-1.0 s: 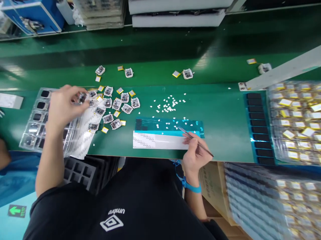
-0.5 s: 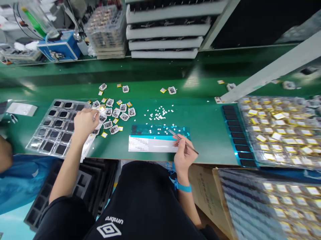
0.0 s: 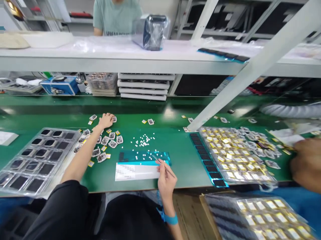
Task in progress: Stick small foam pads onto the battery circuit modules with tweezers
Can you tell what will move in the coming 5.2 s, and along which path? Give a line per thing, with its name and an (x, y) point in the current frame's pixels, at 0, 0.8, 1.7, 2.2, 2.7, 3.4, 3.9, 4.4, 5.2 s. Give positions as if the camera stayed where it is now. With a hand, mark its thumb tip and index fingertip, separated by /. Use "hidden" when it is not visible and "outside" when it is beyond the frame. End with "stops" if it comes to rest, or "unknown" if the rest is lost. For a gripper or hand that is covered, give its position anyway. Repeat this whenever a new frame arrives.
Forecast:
metal tweezers: (166, 167) (143, 133) (126, 139) (137, 127) (133, 128) (132, 134) (124, 140) (136, 119) (152, 163)
white circuit module with battery: (113, 119) (124, 121) (109, 122) (112, 123) (115, 122) (112, 120) (114, 121) (114, 124) (130, 153)
left hand: (116, 120)/(114, 116) (133, 122)/(134, 119) (116, 126)/(117, 123) (118, 122)/(121, 123) (123, 122)/(123, 123) (119, 123)/(119, 121) (119, 121)/(116, 117) unknown
right hand: (162, 163)/(157, 159) (134, 127)/(134, 122) (120, 125)/(118, 124) (123, 119)/(119, 120) (129, 117)/(125, 118) (130, 119)/(118, 114) (125, 125)/(115, 120) (115, 117)/(117, 121) (143, 157)/(141, 159)

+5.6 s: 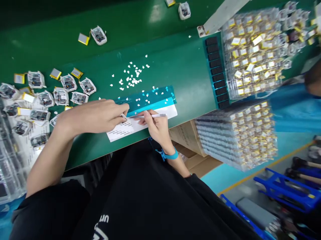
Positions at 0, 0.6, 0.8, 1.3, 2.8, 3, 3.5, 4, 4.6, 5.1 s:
metal tweezers: (148, 116) (147, 116) (146, 116) (155, 120) (148, 124) (146, 124) (147, 124) (132, 108) (140, 107) (136, 135)
white circuit module with battery: (123, 117) (120, 125) (120, 124) (121, 128) (122, 131) (123, 131) (122, 131) (109, 124) (100, 125) (98, 110)
small black foam strip: hidden hidden hidden hidden hidden hidden hidden hidden (109, 94) (106, 120)
left hand: (125, 120)/(116, 122) (120, 125)/(120, 123) (122, 123)/(120, 122) (130, 133)/(131, 116) (124, 137)/(129, 118) (124, 134)/(127, 118) (121, 132)/(126, 120) (108, 126)/(114, 120) (98, 122)/(106, 120) (99, 110)/(101, 116)
right hand: (143, 110)/(139, 125) (142, 110)/(137, 124) (143, 110)/(137, 124) (150, 116)/(145, 123) (138, 123)/(134, 128) (138, 123)/(134, 128) (143, 120)/(136, 123) (125, 109)/(120, 110) (134, 110)/(122, 104) (127, 132)/(113, 133)

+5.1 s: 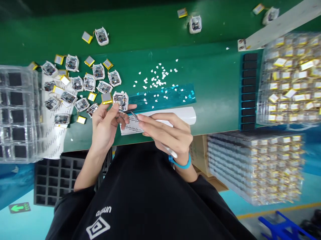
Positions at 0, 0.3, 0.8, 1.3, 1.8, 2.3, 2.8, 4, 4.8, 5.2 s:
metal tweezers: (153, 133) (145, 135) (137, 137) (136, 138) (138, 138) (142, 141) (143, 142) (171, 131) (163, 125) (154, 123)
white circuit module with battery: (120, 101) (120, 102) (119, 104) (119, 103) (119, 104) (119, 105) (121, 106) hidden (22, 32) (22, 32)
white circuit module with battery: (102, 37) (102, 37) (102, 37) (102, 37) (102, 37) (102, 37) (102, 37) (102, 37) (133, 104) (138, 124)
left hand: (122, 101)/(121, 108) (123, 102)/(119, 104) (122, 104)/(118, 105) (121, 101)/(120, 102) (118, 105)/(116, 104) (116, 108)/(121, 107) (116, 109)/(121, 109) unknown
right hand: (143, 129)/(133, 125) (135, 128)/(126, 130) (131, 131)/(123, 131) (131, 132)/(120, 130) (131, 130)/(124, 130) (133, 134)/(127, 132) (135, 133)/(129, 132) (163, 127)/(158, 121) (153, 117)/(148, 107) (143, 120)/(140, 118)

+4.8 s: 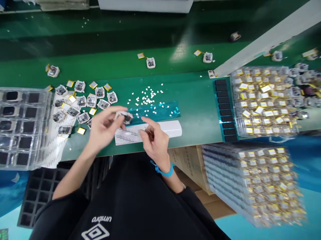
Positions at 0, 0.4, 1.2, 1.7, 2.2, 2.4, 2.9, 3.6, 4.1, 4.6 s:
metal tweezers: (151, 135) (143, 134) (138, 136) (138, 140) (135, 137) (136, 139) (134, 146) (132, 144) (136, 145) (144, 134)
white circuit module with battery: (124, 117) (127, 132) (118, 132) (121, 139) (120, 134) (118, 135) (124, 137) (121, 138) (123, 140) (124, 142)
left hand: (126, 113)/(124, 108) (132, 129)/(128, 129) (123, 130)/(123, 127) (130, 138)/(130, 136) (129, 135)/(122, 130) (127, 134)/(121, 131) (132, 138)/(122, 134) (125, 134)/(120, 138) (124, 136)/(122, 140) (129, 142)/(125, 143)
right hand: (143, 129)/(139, 120) (135, 131)/(132, 129) (136, 131)/(123, 131) (139, 132)/(127, 132) (138, 127)/(126, 124) (138, 130)/(126, 127) (137, 135)/(125, 132) (137, 135)/(122, 131) (137, 136)/(125, 136) (125, 136)/(128, 138)

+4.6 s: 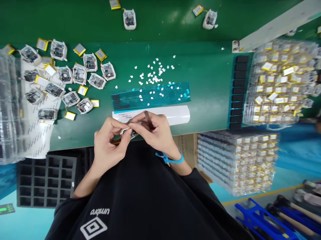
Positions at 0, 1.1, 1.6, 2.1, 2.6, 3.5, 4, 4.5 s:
metal tweezers: (148, 121) (161, 116) (166, 116) (163, 121) (162, 121) (143, 109) (164, 107) (146, 135)
white circuit module with battery: (128, 132) (128, 125) (130, 123) (134, 126) (133, 127) (124, 118) (114, 112) (110, 105)
small black foam strip: hidden hidden hidden hidden hidden hidden (132, 91) (116, 116)
left hand: (131, 130)/(126, 131) (132, 124)/(131, 123) (132, 122)/(134, 118) (135, 134)/(140, 118) (133, 133)/(140, 118) (125, 118)/(129, 114) (113, 109)/(115, 105) (113, 107)/(108, 111)
right hand: (126, 124)/(129, 125) (157, 111)/(149, 115) (168, 110)/(158, 115) (158, 116)/(149, 121) (157, 117)/(148, 121) (138, 110)/(130, 109) (156, 106)/(148, 101) (138, 132)/(130, 130)

